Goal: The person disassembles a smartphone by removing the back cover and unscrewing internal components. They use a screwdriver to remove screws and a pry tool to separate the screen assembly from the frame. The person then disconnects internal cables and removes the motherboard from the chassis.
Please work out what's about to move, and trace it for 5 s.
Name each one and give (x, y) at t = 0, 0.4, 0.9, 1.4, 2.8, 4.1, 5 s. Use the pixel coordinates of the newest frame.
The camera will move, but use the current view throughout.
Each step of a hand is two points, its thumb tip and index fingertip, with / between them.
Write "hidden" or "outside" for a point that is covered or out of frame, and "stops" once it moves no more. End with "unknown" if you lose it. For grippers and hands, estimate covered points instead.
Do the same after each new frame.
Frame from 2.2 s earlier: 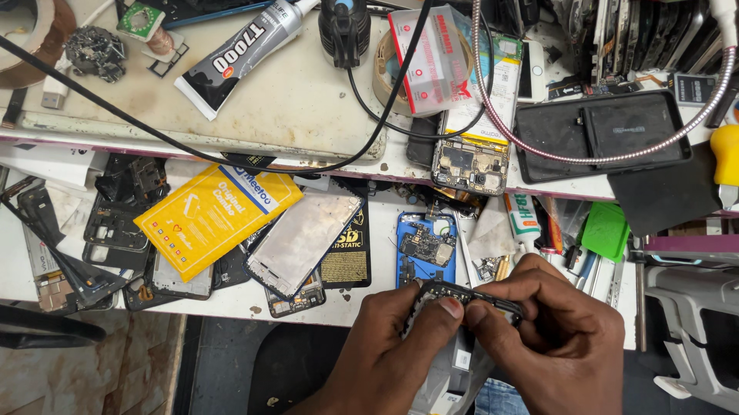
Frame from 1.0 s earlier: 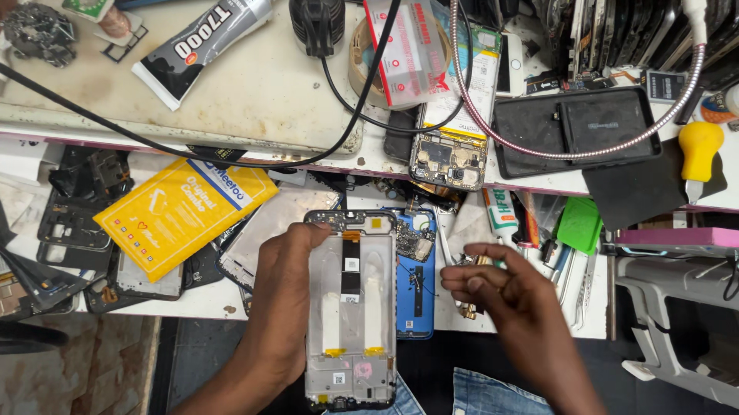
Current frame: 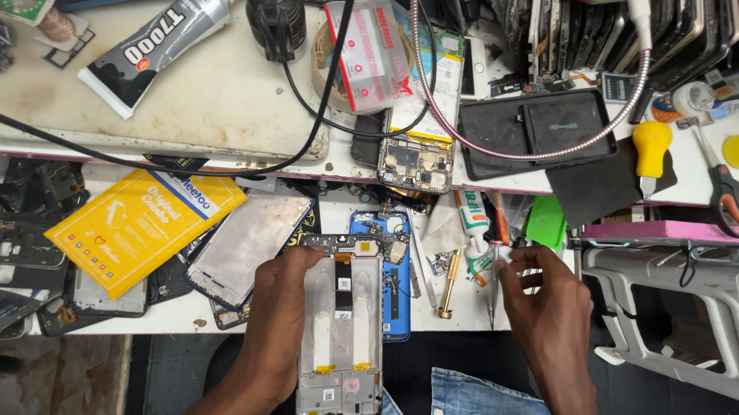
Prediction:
grey smartphone chassis with flex cable: (342, 329) (344, 332) (318, 325) (331, 349) (336, 343) (364, 363) (365, 367)
silver screwdriver with pink cap: (495, 284) (499, 277) (477, 283) (446, 277) (448, 274) (475, 307) (455, 307)
left hand: (310, 252)/(338, 269) (320, 260)/(346, 277) (291, 244)/(328, 255) (324, 271)/(348, 291) (332, 273)/(344, 294) (380, 308)/(378, 329) (381, 318)/(375, 338)
right hand: (502, 267)/(516, 261) (501, 278)/(519, 255) (499, 265)/(490, 243) (440, 278)/(477, 268) (441, 277)/(477, 266) (472, 293)/(538, 291) (447, 293)/(505, 292)

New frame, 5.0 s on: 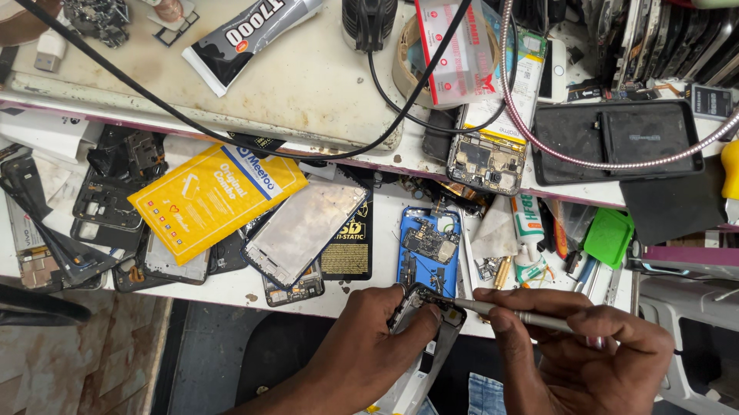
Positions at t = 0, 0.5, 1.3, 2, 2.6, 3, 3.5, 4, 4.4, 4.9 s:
silver screwdriver with pink cap: (522, 316) (518, 315) (517, 308) (514, 307) (507, 321) (503, 318) (487, 304) (489, 311) (495, 311) (580, 317)
left hand: (436, 317)/(426, 336) (436, 316)/(429, 334) (440, 313)/(450, 329) (438, 311)/(448, 331) (434, 317)/(430, 336) (431, 316)/(419, 337) (428, 317)/(421, 336) (427, 317)/(424, 332) (428, 319)/(424, 333) (438, 311)/(444, 325)
right hand: (512, 301)/(583, 308) (508, 300)/(576, 307) (507, 298)/(577, 298) (506, 298)/(573, 299) (481, 307)/(543, 315) (468, 309)/(503, 297) (464, 313)/(500, 278) (465, 315)/(484, 284) (462, 299)/(495, 291) (556, 288)/(603, 285)

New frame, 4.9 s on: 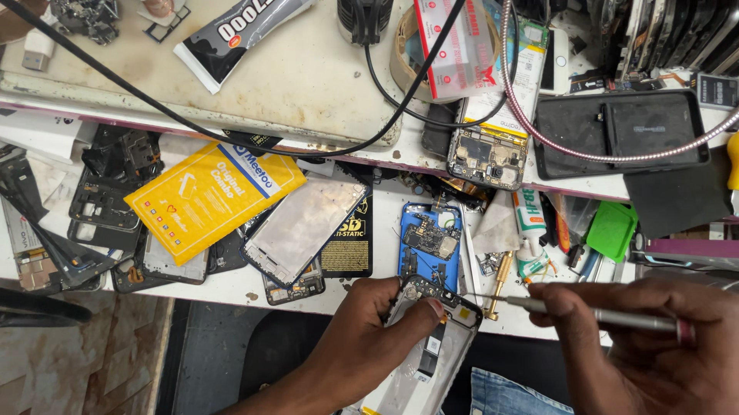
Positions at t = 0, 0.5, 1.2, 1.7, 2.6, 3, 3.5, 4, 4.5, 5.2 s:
grey smartphone chassis with flex cable: (413, 362) (416, 360) (405, 355) (432, 369) (429, 373) (430, 372) (424, 367) (380, 326) (380, 331) (373, 319)
silver screwdriver with pink cap: (583, 314) (558, 317) (556, 309) (512, 338) (511, 343) (509, 342) (504, 329) (496, 304) (489, 307) (593, 311)
thin black antenna cable: hidden hidden hidden (427, 262) (427, 262) (427, 262) (427, 262) (427, 262) (450, 291) (514, 275)
left hand: (439, 308)/(445, 322) (437, 305)/(449, 313) (410, 274)/(435, 297) (424, 333)/(435, 334) (422, 329)/(420, 344) (420, 327)/(426, 338) (423, 319)/(433, 318) (364, 251)/(382, 259) (373, 257)/(390, 268) (359, 249)/(379, 255)
right hand: (559, 284)/(607, 281) (545, 298)/(594, 294) (541, 284)/(536, 261) (486, 340)/(486, 325) (482, 344)/(484, 327) (481, 339)/(483, 326) (487, 322)/(480, 316) (474, 304)/(478, 293) (459, 300)/(466, 297) (555, 287)/(554, 280)

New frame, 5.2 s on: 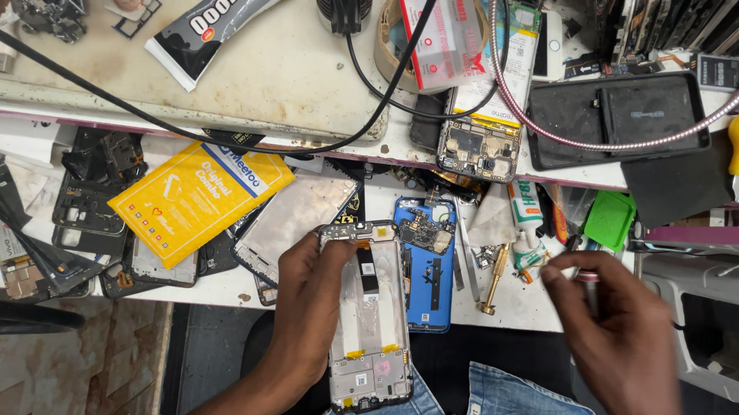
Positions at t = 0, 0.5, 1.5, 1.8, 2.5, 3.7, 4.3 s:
grey smartphone chassis with flex cable: (366, 317) (396, 324) (403, 329) (402, 328) (414, 351) (435, 349) (437, 348)
silver screwdriver with pink cap: (591, 300) (649, 321) (594, 343) (586, 349) (622, 322) (482, 305) (503, 303)
thin black antenna cable: (508, 269) (520, 259) (474, 278) (471, 278) (494, 312) hidden hidden
left hand: (349, 245)/(370, 251) (392, 267)/(401, 269) (401, 270)/(410, 263) (398, 268)/(411, 261) (416, 299)/(427, 293) (417, 296)/(447, 293) (426, 311)/(449, 309)
right hand: (552, 277)/(551, 270) (601, 282)/(609, 280) (550, 299)/(561, 293) (545, 307)/(554, 300) (568, 305)/(574, 302) (453, 307)/(451, 290) (470, 300)/(465, 284)

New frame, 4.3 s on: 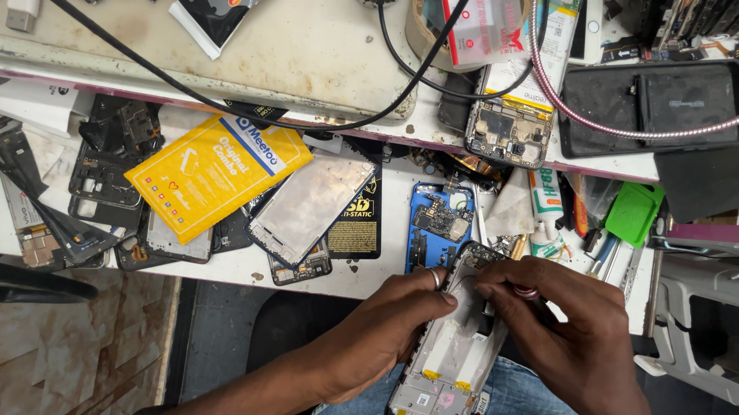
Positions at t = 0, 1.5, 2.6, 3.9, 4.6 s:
grey smartphone chassis with flex cable: (455, 339) (452, 343) (475, 351) (480, 341) (481, 342)
left hand: (445, 301)/(468, 300) (454, 289)/(452, 328) (454, 303)/(463, 334) (469, 331)/(462, 330) (468, 331)/(459, 329)
right hand: (492, 292)/(487, 275) (489, 282)/(493, 263) (493, 301)/(490, 277) (504, 318)/(486, 308) (495, 315)/(484, 312)

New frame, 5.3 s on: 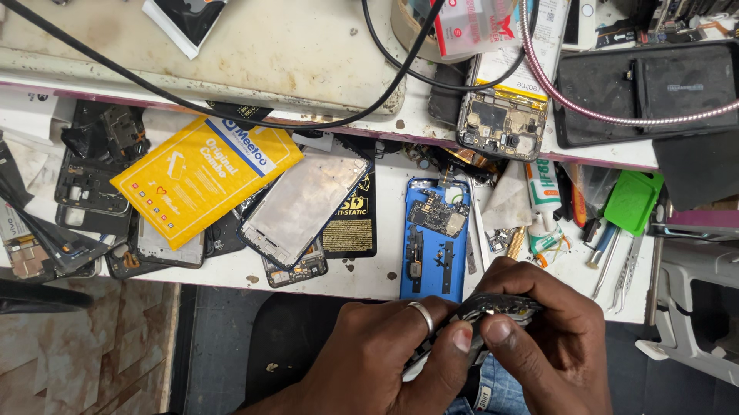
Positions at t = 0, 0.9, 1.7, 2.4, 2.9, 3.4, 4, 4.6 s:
grey smartphone chassis with flex cable: (477, 342) (452, 328) (505, 351) (453, 286) (450, 280) (446, 274) (493, 344) (493, 349)
silver screwdriver with pink cap: hidden hidden hidden hidden hidden (513, 374) (543, 264) (631, 308)
left hand: (461, 334)/(453, 324) (428, 278)/(432, 308) (457, 328)/(468, 286) (413, 272)/(409, 231) (407, 266)/(402, 223) (401, 261)/(398, 224) (453, 327)/(463, 285) (451, 328)/(459, 288)
right hand: (489, 315)/(482, 310) (465, 314)/(453, 290) (497, 323)/(491, 315) (446, 386)/(470, 349) (445, 374)/(454, 330) (447, 387)/(458, 353) (548, 277)/(519, 238) (674, 283)/(692, 268)

